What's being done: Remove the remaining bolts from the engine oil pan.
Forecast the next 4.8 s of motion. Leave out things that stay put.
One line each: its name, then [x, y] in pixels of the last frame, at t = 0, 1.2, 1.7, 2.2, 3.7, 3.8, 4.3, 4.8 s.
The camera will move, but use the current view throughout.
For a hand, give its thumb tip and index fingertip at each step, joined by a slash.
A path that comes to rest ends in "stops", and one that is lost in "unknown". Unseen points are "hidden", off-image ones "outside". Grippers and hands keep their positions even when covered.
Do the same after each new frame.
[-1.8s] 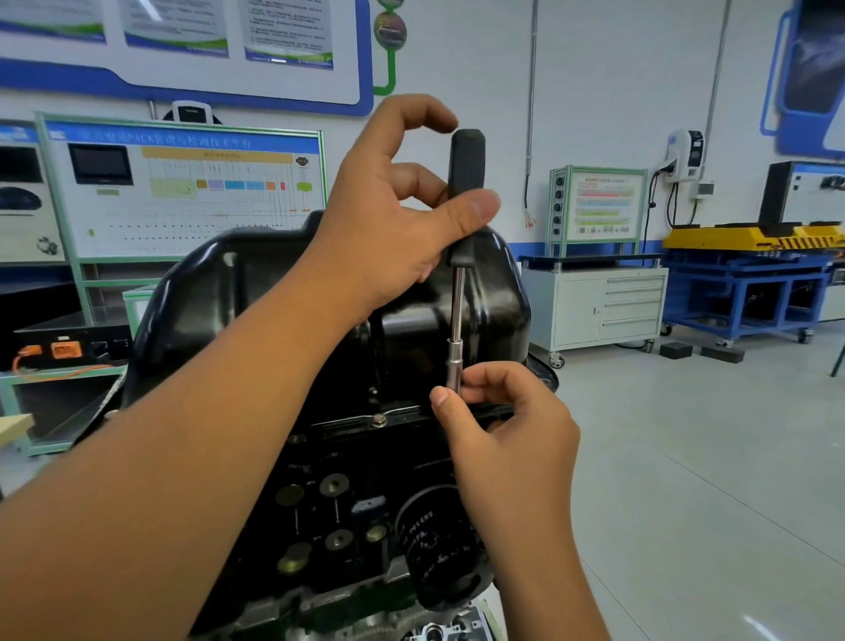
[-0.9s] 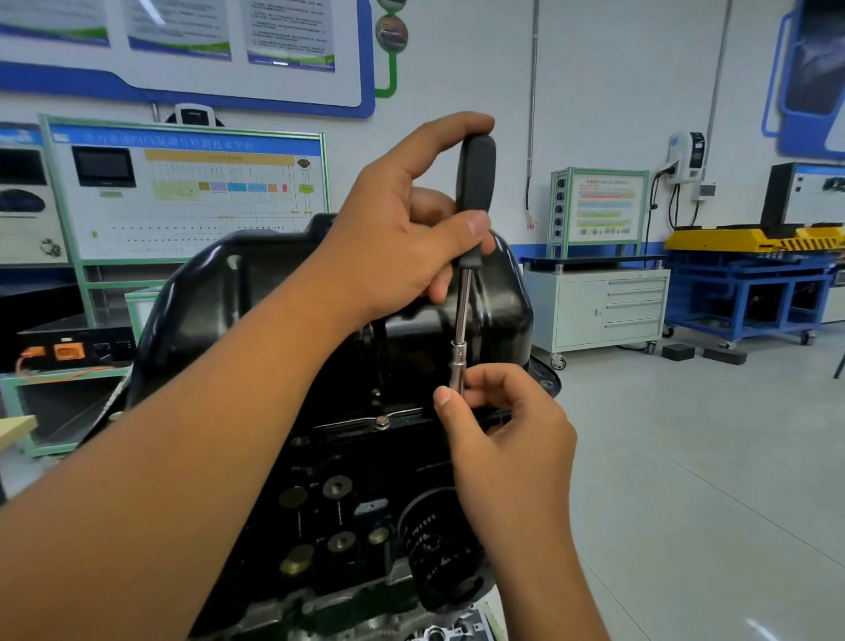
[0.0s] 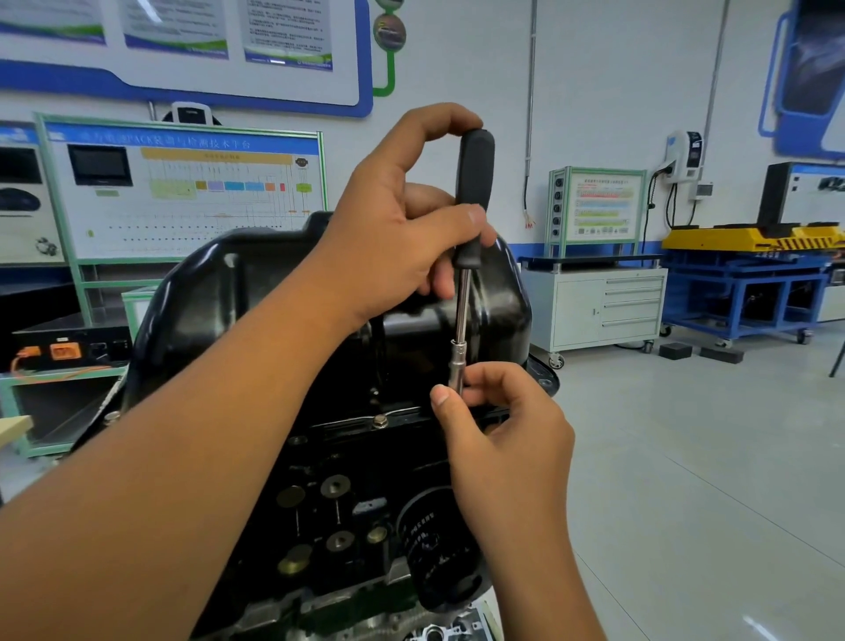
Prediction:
black-handled socket driver: [466, 263] [462, 264] [459, 265] [462, 265] [412, 262] [409, 265] [399, 282] [387, 281]
left hand: [474, 214]/[477, 130] [492, 224]/[468, 124] [489, 223]/[468, 128] [481, 221]/[469, 127] [430, 214]/[410, 115] [428, 215]/[412, 117] [414, 239]/[412, 147] [407, 234]/[403, 139]

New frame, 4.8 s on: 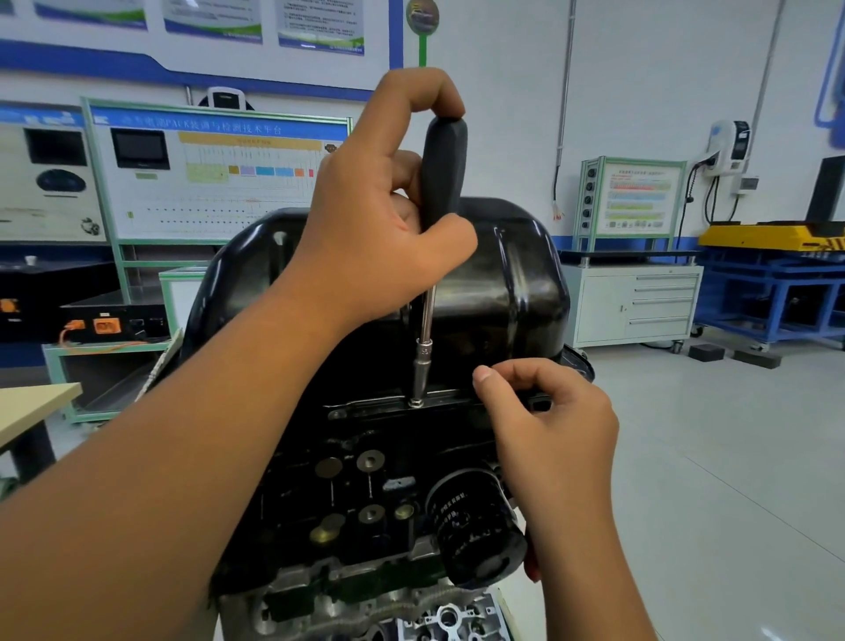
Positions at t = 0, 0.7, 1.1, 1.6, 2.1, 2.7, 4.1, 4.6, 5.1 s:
black-handled socket driver: [433, 262] [425, 266] [413, 263] [419, 263] [424, 264] [429, 267] [416, 266] [420, 268] [423, 269]
red-handled ratchet wrench: [531, 509] [532, 508] [532, 510] [553, 487] [585, 456] [527, 167] [547, 125] [543, 127] [543, 110]
left hand: [454, 216]/[458, 119] [430, 140]/[431, 125] [445, 158]/[440, 126] [447, 158]/[448, 127] [460, 179]/[439, 130] [440, 145]/[452, 135] [448, 165]/[430, 155] [450, 203]/[443, 163] [462, 214]/[459, 165]
right hand: [485, 367]/[486, 378] [489, 370]/[484, 379] [514, 349]/[492, 375] [555, 408]/[545, 346] [577, 360]/[573, 324] [502, 62]/[446, 70] [435, 121]/[443, 133] [470, 167]/[490, 157] [502, 164]/[482, 150]

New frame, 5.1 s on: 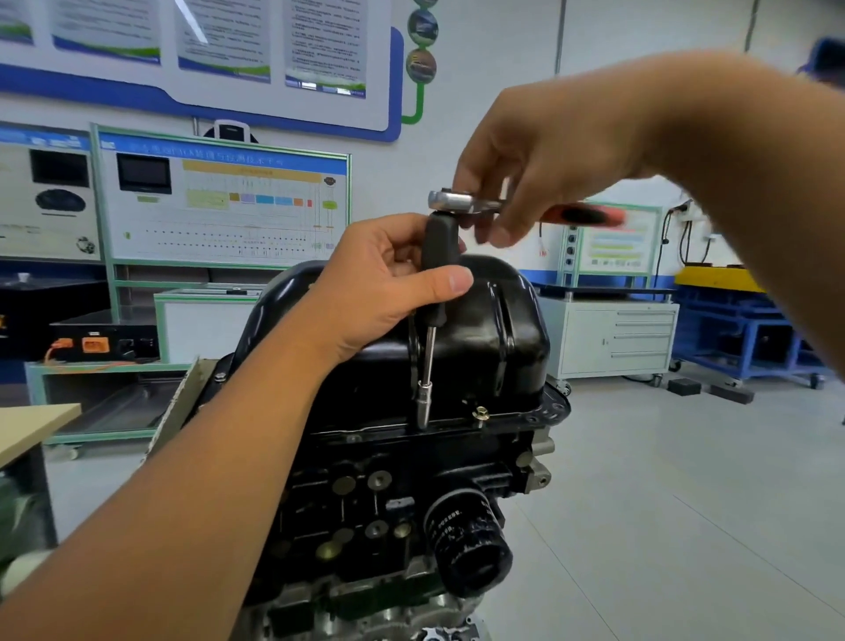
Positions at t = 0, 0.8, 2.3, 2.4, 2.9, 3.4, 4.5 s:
red-handled ratchet wrench: [528, 210] [530, 205] [505, 215] [515, 199] [489, 199] [482, 202] [526, 203]
left hand: [465, 280]/[463, 243] [459, 284]/[455, 251] [459, 278]/[448, 239] [461, 279]/[446, 243] [452, 280]/[453, 248] [455, 288]/[453, 250] [455, 273]/[442, 246]
right hand: [497, 245]/[482, 234] [494, 252]/[494, 232] [466, 231]/[492, 232] [473, 224]/[474, 223] [479, 213]/[455, 215] [490, 211]/[458, 224] [470, 226]/[478, 225]

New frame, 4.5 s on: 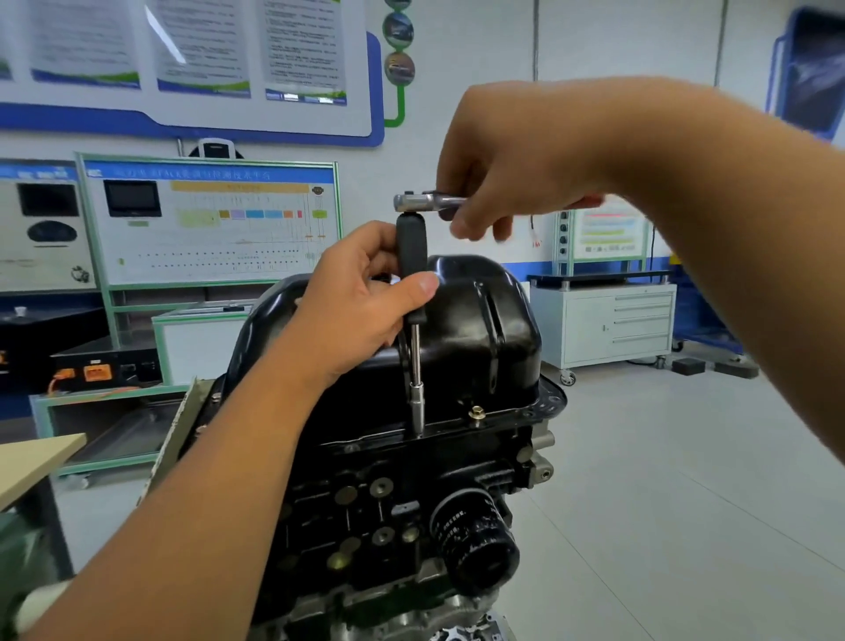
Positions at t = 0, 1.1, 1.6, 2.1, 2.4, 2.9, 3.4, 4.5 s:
black-handled socket driver: [415, 322] [416, 325] [421, 323] [418, 323] [417, 324] [429, 323] [426, 322] [395, 306]
red-handled ratchet wrench: [502, 202] [508, 205] [462, 200] [513, 215] [463, 199] [457, 199] [449, 197] [446, 185]
left hand: [438, 277]/[423, 252] [449, 307]/[435, 253] [443, 297]/[439, 282] [437, 302]/[431, 260] [437, 303]/[435, 270] [433, 302]/[434, 263] [431, 305]/[429, 264] [421, 276]/[412, 271]
right hand: [448, 230]/[457, 228] [464, 250]/[458, 245] [464, 213]/[442, 226] [443, 230]/[454, 224] [451, 228]/[413, 219] [463, 211]/[436, 232] [467, 215]/[435, 232] [407, 192]/[382, 157]

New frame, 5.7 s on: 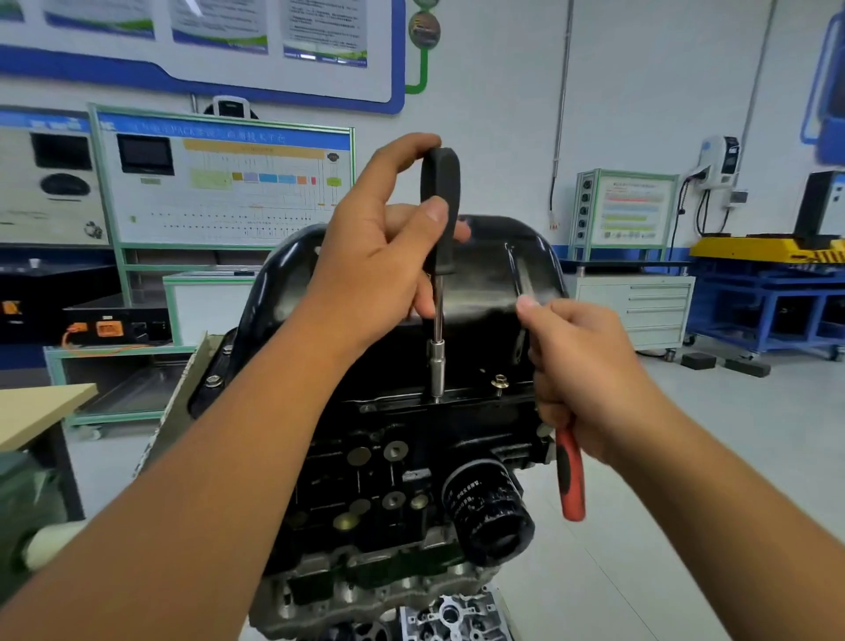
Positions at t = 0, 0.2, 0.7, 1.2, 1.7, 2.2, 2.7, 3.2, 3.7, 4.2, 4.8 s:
black-handled socket driver: [438, 274] [430, 272] [437, 274] [433, 274] [431, 276] [432, 274] [439, 276] [434, 272] [393, 242] [375, 227] [330, 258]
red-handled ratchet wrench: [564, 423] [573, 444] [546, 427] [537, 452] [527, 457] [524, 459] [528, 467] [531, 470] [516, 450] [492, 439] [454, 423]
brass-coloured flange bolt: hidden hidden hidden hidden hidden hidden hidden [436, 401] hidden hidden [416, 289]
left hand: [438, 204]/[438, 141] [453, 212]/[416, 135] [462, 216]/[430, 135] [460, 220]/[422, 138] [459, 224]/[432, 137] [465, 226]/[447, 128] [454, 232]/[461, 131] [448, 242]/[438, 134] [396, 202]/[343, 108] [363, 190]/[290, 111] [304, 144]/[269, 88]
right hand: [518, 302]/[544, 339] [490, 349]/[526, 384] [493, 370]/[501, 389] [463, 371]/[465, 379] [437, 387]/[453, 403] [447, 391]/[447, 403] [453, 374]/[449, 405] [450, 370]/[454, 409] [412, 380]/[449, 395] [430, 382]/[423, 388] [424, 292]/[421, 300]

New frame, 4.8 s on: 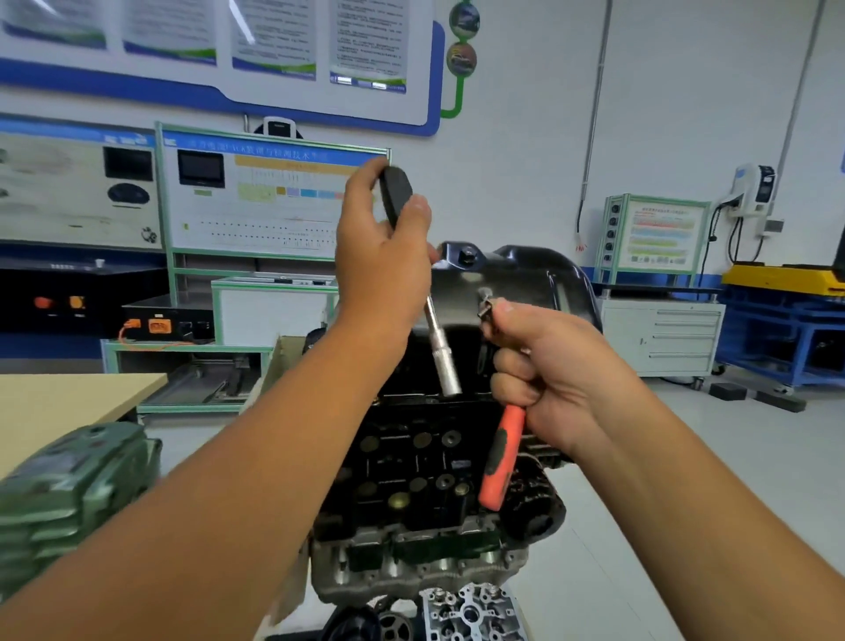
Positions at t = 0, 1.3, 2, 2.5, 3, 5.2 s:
black-handled socket driver: [421, 282] outside outside [212, 376] [399, 306] hidden
red-handled ratchet wrench: [512, 412] outside outside [367, 463] [528, 302] hidden
left hand: [412, 200]/[391, 159] outside outside [201, 323]/[223, 332] [402, 245]/[419, 228] unknown
right hand: [491, 311]/[492, 317] outside outside [246, 398]/[277, 414] [467, 241]/[461, 250] unknown

